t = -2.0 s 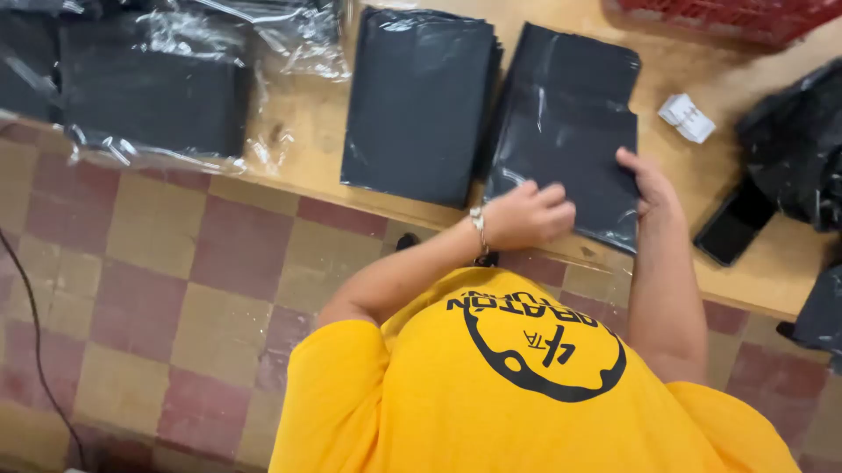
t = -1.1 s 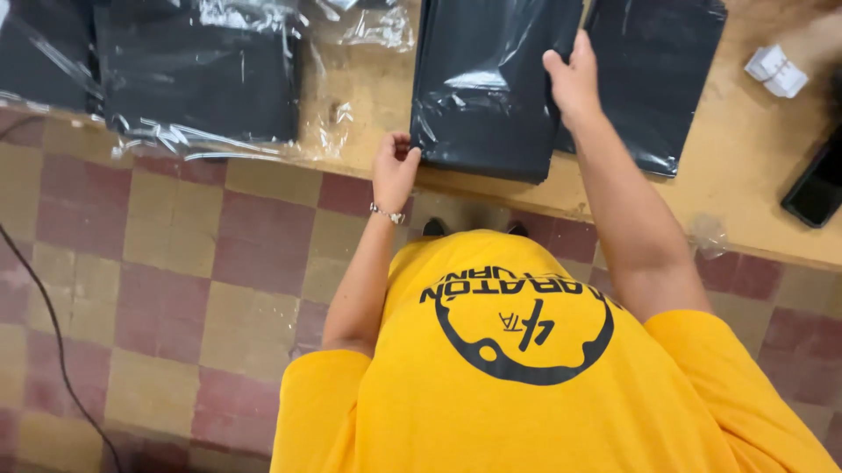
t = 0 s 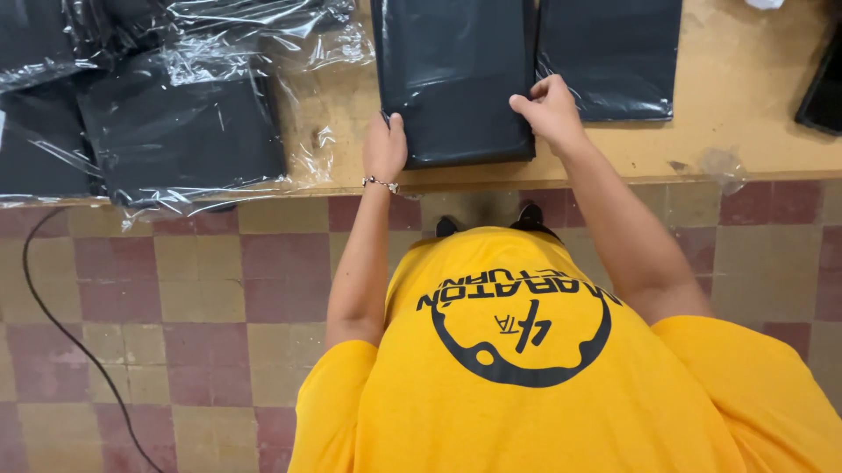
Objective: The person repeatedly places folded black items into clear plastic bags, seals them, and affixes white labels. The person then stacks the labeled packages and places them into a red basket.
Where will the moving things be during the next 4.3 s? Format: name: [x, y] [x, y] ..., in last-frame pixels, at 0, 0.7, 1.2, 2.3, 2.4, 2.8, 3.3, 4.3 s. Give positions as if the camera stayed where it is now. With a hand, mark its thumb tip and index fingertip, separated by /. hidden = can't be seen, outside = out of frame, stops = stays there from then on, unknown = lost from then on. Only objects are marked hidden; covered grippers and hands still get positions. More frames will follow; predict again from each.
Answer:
left hand: [394, 115]/[394, 123] [404, 104]/[399, 112] [395, 96]/[390, 100] outside outside outside outside outside
right hand: [514, 98]/[533, 96] [530, 107]/[542, 102] [619, 90]/[671, 82] outside outside outside outside outside

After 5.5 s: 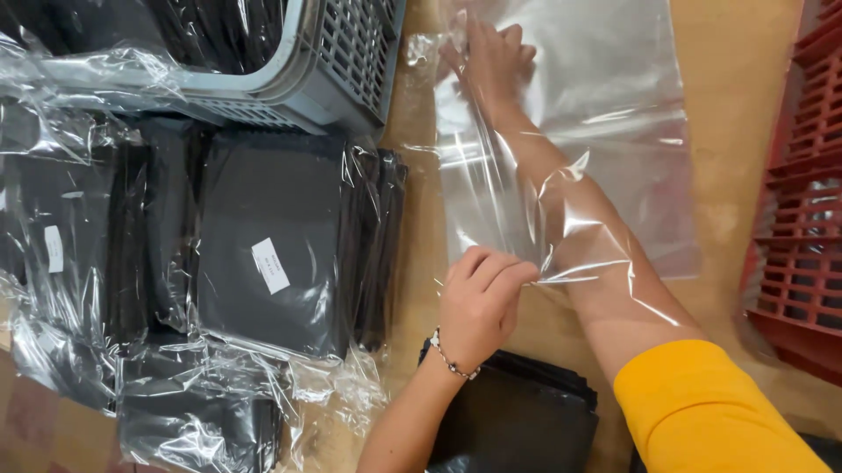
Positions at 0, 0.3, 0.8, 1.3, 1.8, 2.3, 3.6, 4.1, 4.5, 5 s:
clear plastic bag: [559, 151] [564, 153] [561, 159] [565, 171] [580, 194] [552, 312] [489, 412] [489, 407] [476, 433] [491, 444]
left hand: [504, 268]/[531, 276] [501, 263]/[524, 267] [494, 267]/[524, 269] [538, 288]/[555, 286] [549, 304]/[516, 258] [501, 395]/[489, 384] [458, 443]/[451, 429] [458, 442]/[456, 439] [423, 456]/[410, 464] [388, 433]/[382, 436]
right hand: [441, 44]/[464, 37] [441, 35]/[473, 46] [494, 33]/[495, 19] [458, 39]/[475, 15] [523, 226]/[527, 208] [639, 428]/[684, 458] outside [469, 458]/[477, 458] outside outside

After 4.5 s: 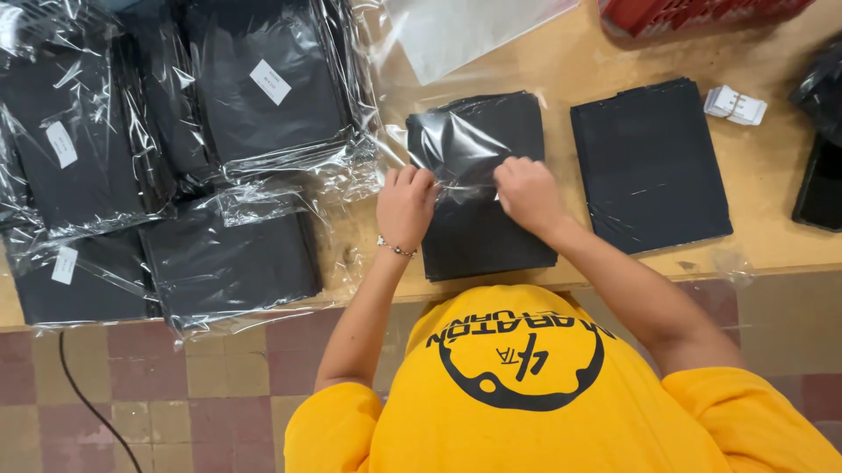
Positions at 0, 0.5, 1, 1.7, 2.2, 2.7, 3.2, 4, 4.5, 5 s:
clear plastic bag: [463, 121] [474, 119] [486, 108] [469, 7] [433, 15] [449, 49] [460, 69] [466, 61] [468, 77] [468, 79]
left hand: [436, 188]/[428, 188] [405, 186]/[402, 186] [398, 143]/[396, 154] outside/[371, 8] [402, 100]/[400, 97] [402, 144]/[402, 143] [420, 161]/[421, 158] [427, 137]/[404, 141] [411, 166]/[407, 175] [424, 161]/[422, 144]
right hand: [501, 184]/[504, 181] [578, 133]/[582, 134] [597, 98]/[622, 97] [569, 58]/[560, 40] [546, 75]/[560, 76] [533, 111]/[526, 108] [522, 141]/[516, 145] [531, 120]/[551, 110] [551, 115]/[557, 132] [540, 129]/[518, 120]

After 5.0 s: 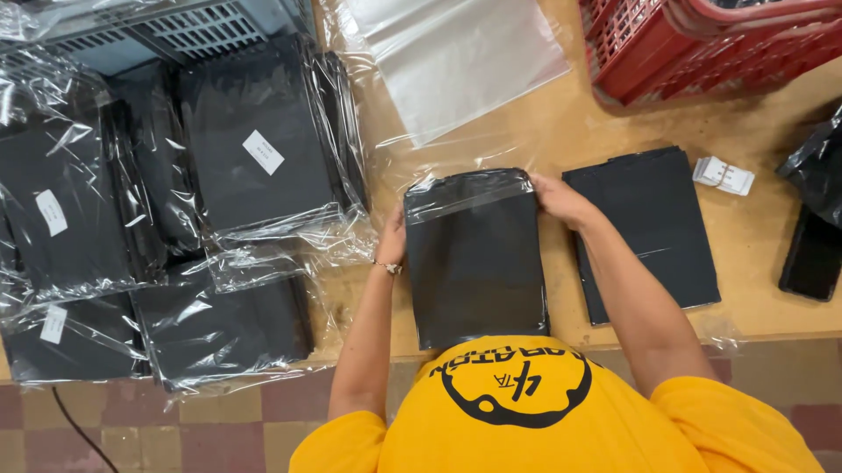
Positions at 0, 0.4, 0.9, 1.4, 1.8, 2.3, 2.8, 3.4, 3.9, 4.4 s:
stack of folded black bags: [476, 259] [477, 261] [476, 259] [473, 257] [474, 254] [479, 256] [477, 259] [473, 255] [477, 258] [519, 174]
clear plastic bag: [458, 138] [460, 142] [462, 133] [459, 133] [461, 130] [465, 131] [464, 148] [461, 185] [473, 224] [518, 151]
left hand: [414, 215]/[412, 196] [420, 204]/[428, 204] [415, 211]/[422, 201] [407, 224]/[404, 219] [400, 199]/[408, 199] [416, 199]/[402, 210] [414, 207]/[404, 226] [401, 269]/[403, 257] [412, 319]/[411, 318] [347, 107]/[362, 113]
right hand: [529, 191]/[507, 180] [512, 177]/[503, 181] [523, 179]/[511, 186] [540, 197]/[548, 199] [535, 179]/[533, 180] [526, 165]/[532, 178] [523, 177]/[546, 196] [543, 230]/[544, 226] [562, 291]/[562, 283] [730, 47]/[733, 79]

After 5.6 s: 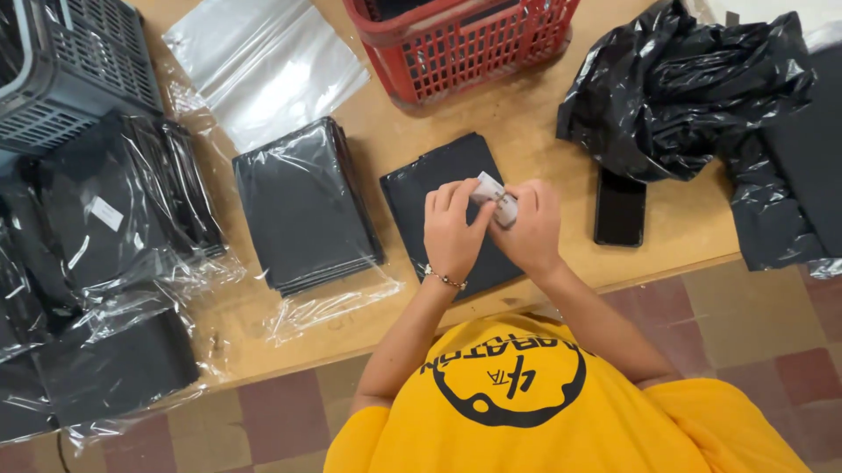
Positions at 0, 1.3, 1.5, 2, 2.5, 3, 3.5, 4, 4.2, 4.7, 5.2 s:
bundle of white labels: [496, 198] [498, 228] [494, 238] [504, 260] [503, 260] [501, 261] [500, 261] [498, 263] [498, 264] [497, 265] [493, 275]
left hand: [490, 202]/[474, 181] [502, 247]/[478, 233] [503, 247]/[487, 233] [501, 254]/[495, 239] [499, 253]/[491, 241] [499, 256]/[489, 239] [497, 255]/[488, 238] [496, 255]/[487, 241] [496, 257]/[486, 242] [495, 256]/[486, 242] [490, 260]/[478, 258]
right hand: [489, 205]/[509, 190] [501, 250]/[501, 195] [503, 259]/[501, 207] [516, 268]/[499, 220] [514, 268]/[498, 220] [510, 269]/[494, 221] [507, 271]/[492, 223] [508, 271]/[494, 224] [508, 271]/[494, 225] [506, 274]/[493, 226] [504, 279]/[486, 235]

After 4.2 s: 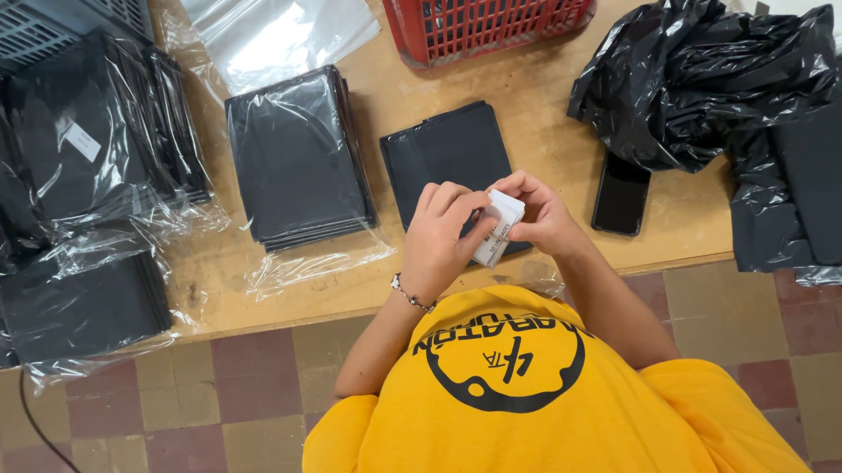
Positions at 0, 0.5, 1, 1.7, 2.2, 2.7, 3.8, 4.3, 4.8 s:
clear plastic bag: [303, 176] [303, 176] [303, 176] [303, 176] [303, 176] [303, 176] [277, 177] [271, 180] [308, 173]
bundle of white labels: [497, 229] [496, 229] [490, 240] [495, 229] [494, 233] [531, 123] [508, 129] stops
single white label: hidden hidden hidden hidden hidden [420, 239] hidden [302, 150] [304, 151]
left hand: [496, 220]/[489, 203] [495, 219]/[488, 204] [489, 224]/[478, 219] [486, 214]/[480, 221] [486, 203]/[485, 203] [409, 233]/[404, 237] [304, 257]/[290, 260] [295, 272]/[296, 272] [298, 285]/[299, 288]
right hand: [506, 238]/[496, 191] [503, 240]/[495, 192] [500, 247]/[487, 201] [506, 233]/[488, 187] [504, 241]/[487, 192] [536, 141]/[551, 127] [289, 306]/[299, 302] [314, 154]/[315, 154] [367, 257]/[360, 219]

